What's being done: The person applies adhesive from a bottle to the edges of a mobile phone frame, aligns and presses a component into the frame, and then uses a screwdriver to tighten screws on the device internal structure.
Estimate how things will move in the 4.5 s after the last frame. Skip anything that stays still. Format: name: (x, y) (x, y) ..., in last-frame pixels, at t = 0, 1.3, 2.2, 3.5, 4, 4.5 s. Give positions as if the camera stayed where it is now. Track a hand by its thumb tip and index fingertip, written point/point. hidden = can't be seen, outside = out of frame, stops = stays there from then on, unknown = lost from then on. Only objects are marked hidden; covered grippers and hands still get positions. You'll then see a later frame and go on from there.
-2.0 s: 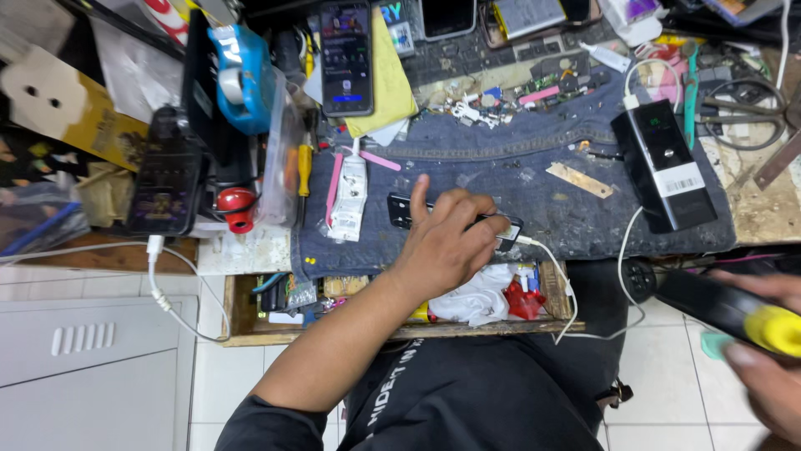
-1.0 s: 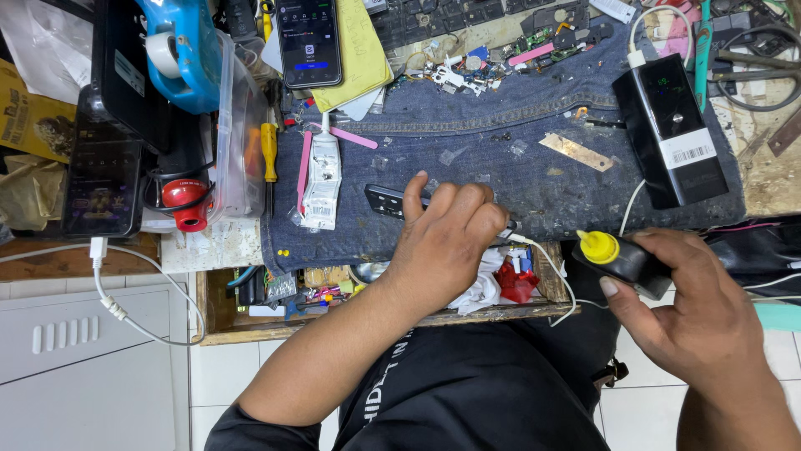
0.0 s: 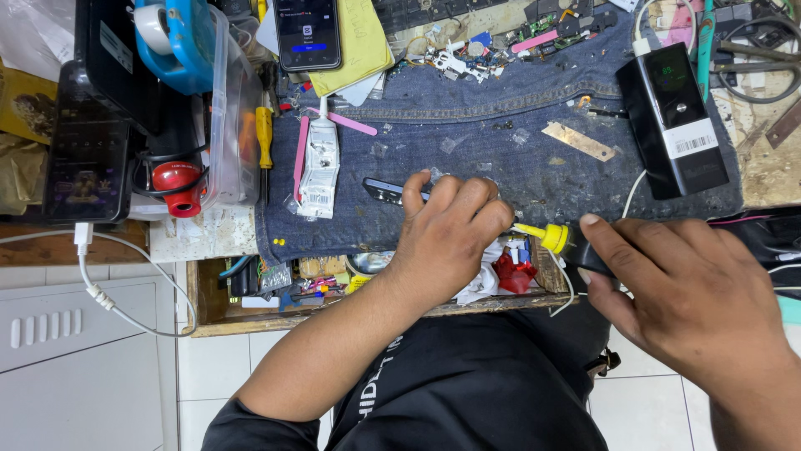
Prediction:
black squeeze bottle with yellow nozzle: (586, 247) (603, 262) (578, 246) (564, 245) (561, 250) (533, 275)
left hand: (482, 220)/(503, 221) (487, 224)/(504, 223) (480, 228)/(498, 231) (490, 233)/(501, 239) (485, 239)/(506, 231) (489, 233)/(504, 231)
right hand: (589, 280)/(588, 222) (612, 300)/(607, 234) (589, 291)/(581, 228) (563, 289)/(560, 233) (542, 290)/(551, 244) (530, 299)/(541, 256)

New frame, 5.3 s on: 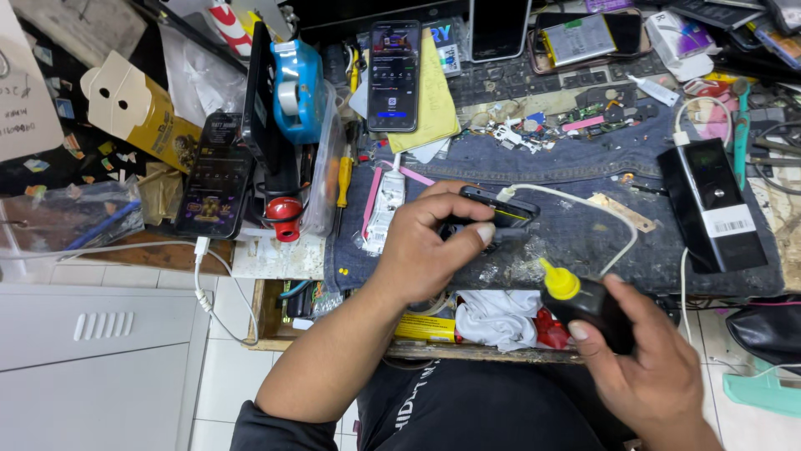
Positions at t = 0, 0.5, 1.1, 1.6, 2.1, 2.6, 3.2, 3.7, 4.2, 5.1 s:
black squeeze bottle with yellow nozzle: (588, 307) (585, 280) (557, 282) (549, 277) (553, 275) (548, 286) (573, 296) (552, 290) (577, 299) (564, 290)
opened smartphone with loose black back frame: (493, 213) (464, 245) (452, 260) (455, 260) (452, 268) (457, 270) stops
left hand: (485, 237)/(485, 219) (456, 278)/(461, 241) (451, 272)/(459, 263) (452, 286)/(461, 270) (448, 293)/(465, 272) (444, 304)/(463, 282) (449, 302)/(464, 276) (449, 301)/(464, 275) (449, 305)/(460, 276) (447, 310)/(463, 284)
right hand: (576, 328)/(616, 281) (576, 304)/(612, 260) (558, 306)/(569, 263) (552, 305)/(556, 258) (549, 304)/(555, 263) (552, 320)/(564, 270) (579, 325)/(595, 281) (562, 332)/(561, 284) (566, 320)/(585, 274) (571, 328)/(581, 289)

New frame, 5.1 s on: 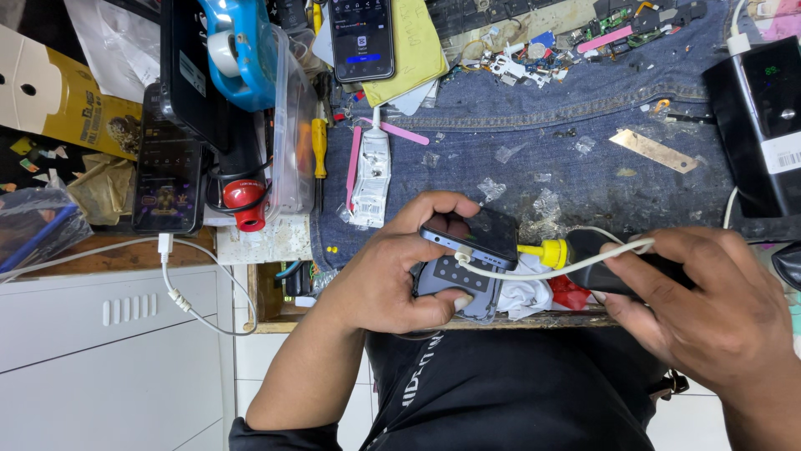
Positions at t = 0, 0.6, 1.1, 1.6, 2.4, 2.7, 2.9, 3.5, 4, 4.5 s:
black squeeze bottle with yellow nozzle: (598, 261) (593, 250) (582, 255) (589, 257) (580, 255) (581, 254) (583, 253) (601, 257) (597, 251) (593, 245)
left hand: (454, 301)/(472, 270) (456, 299)/(471, 266) (455, 301)/(470, 265) (455, 301)/(468, 262) (458, 296)/(472, 250) (454, 299)/(473, 250) (455, 303)/(478, 250) (453, 307)/(487, 241) stops
right hand: (607, 304)/(620, 260) (608, 292)/(580, 259) (604, 302)/(592, 245) (606, 306)/(595, 251) (606, 296)/(585, 247) (601, 296)/(586, 243) (598, 293)/(592, 236) (602, 289)/(616, 237) (604, 285)/(597, 229) (603, 274)/(599, 225)

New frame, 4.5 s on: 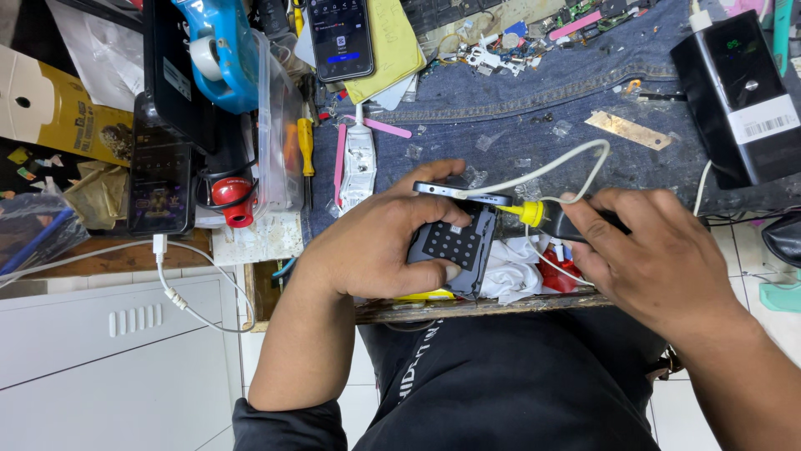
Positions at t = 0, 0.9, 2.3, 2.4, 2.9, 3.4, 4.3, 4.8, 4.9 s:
black squeeze bottle with yellow nozzle: (567, 220) (553, 207) (593, 297) (559, 284) (591, 189) (611, 172) (599, 307) (586, 423) (585, 418)
opened smartphone with loose black back frame: (454, 234) (462, 192) (486, 185) (494, 192) (509, 169) (524, 190) (465, 236) stops
left hand: (445, 277)/(464, 226) (447, 242)/(468, 204) (499, 238)/(480, 188) (504, 246)/(489, 194) (478, 216)/(485, 182) (483, 206)/(481, 196) (426, 303)/(447, 271) (449, 319)/(463, 287) (446, 313)/(469, 273)
right hand: (579, 249)/(570, 201) (582, 226)/(555, 175) (627, 329)/(606, 252) (593, 311)/(573, 239) (636, 201)/(597, 126) (664, 171)/(620, 107) (620, 320)/(625, 264) (625, 445)/(590, 393) outside/(588, 394)

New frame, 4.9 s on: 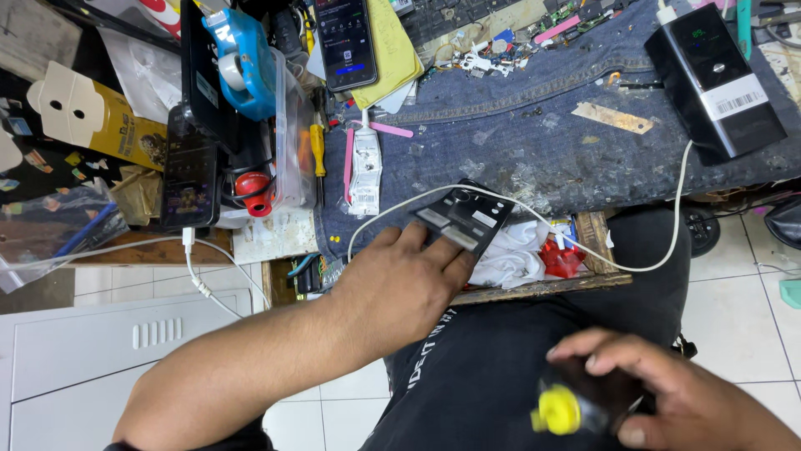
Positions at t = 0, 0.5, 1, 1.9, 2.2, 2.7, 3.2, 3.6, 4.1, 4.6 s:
black squeeze bottle with yellow nozzle: (584, 396) (591, 268) (582, 253) (565, 238) (570, 218) (584, 264) (575, 235) (598, 259) (635, 256) (582, 249)
opened smartphone with loose black back frame: (456, 225) (473, 219) (472, 214) (474, 209) (478, 213) (477, 218) (477, 221) (479, 223) (416, 200) (463, 213)
left hand: (443, 291)/(464, 256) (455, 273)/(486, 234) (460, 274)/(484, 238) (464, 274)/(477, 247) (463, 273)/(481, 247) (451, 277)/(490, 239) (446, 283)/(483, 243) (440, 278)/(480, 242) (358, 233)/(389, 204) (439, 237)/(438, 212)
right hand: (616, 427)/(586, 372) (590, 303)/(597, 253) (582, 286)/(584, 236) (554, 272)/(572, 224) (561, 246)/(575, 205) (592, 294)/(593, 245) (577, 266)/(588, 223) (600, 284)/(607, 238) (647, 295)/(621, 224) (589, 287)/(575, 215)

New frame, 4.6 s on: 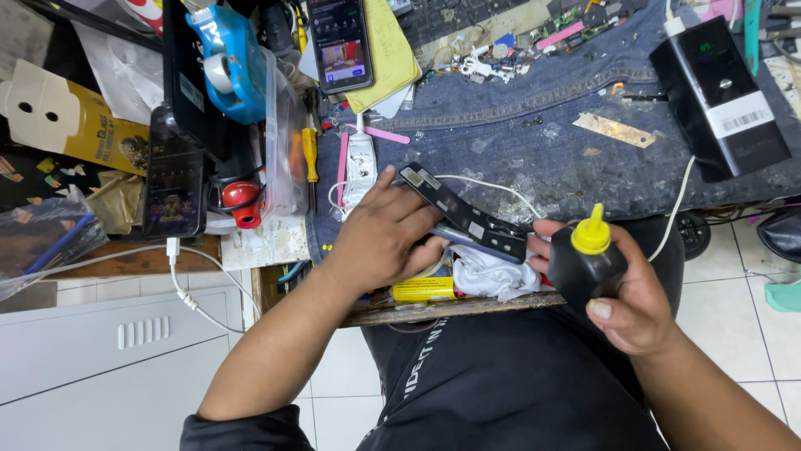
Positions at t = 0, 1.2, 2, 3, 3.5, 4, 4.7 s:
black squeeze bottle with yellow nozzle: (586, 261) (554, 259) (561, 241) (582, 237) (577, 224) (578, 210) (670, 205)
opened smartphone with loose black back frame: (463, 219) (482, 231) (456, 209) (448, 210) (448, 211) (455, 210) (469, 200)
left hand: (437, 243)/(437, 218) (463, 237)/(463, 230) (478, 225)/(483, 218) (487, 218)/(477, 215) (490, 211)/(481, 205) (493, 205)/(484, 200) (497, 217)/(495, 205)
right hand: (593, 301)/(578, 224) (570, 301)/(546, 232) (579, 276)/(547, 221) (601, 281)/(591, 207) (590, 276)/(587, 198) (583, 246)/(583, 180) (659, 247)/(673, 182)

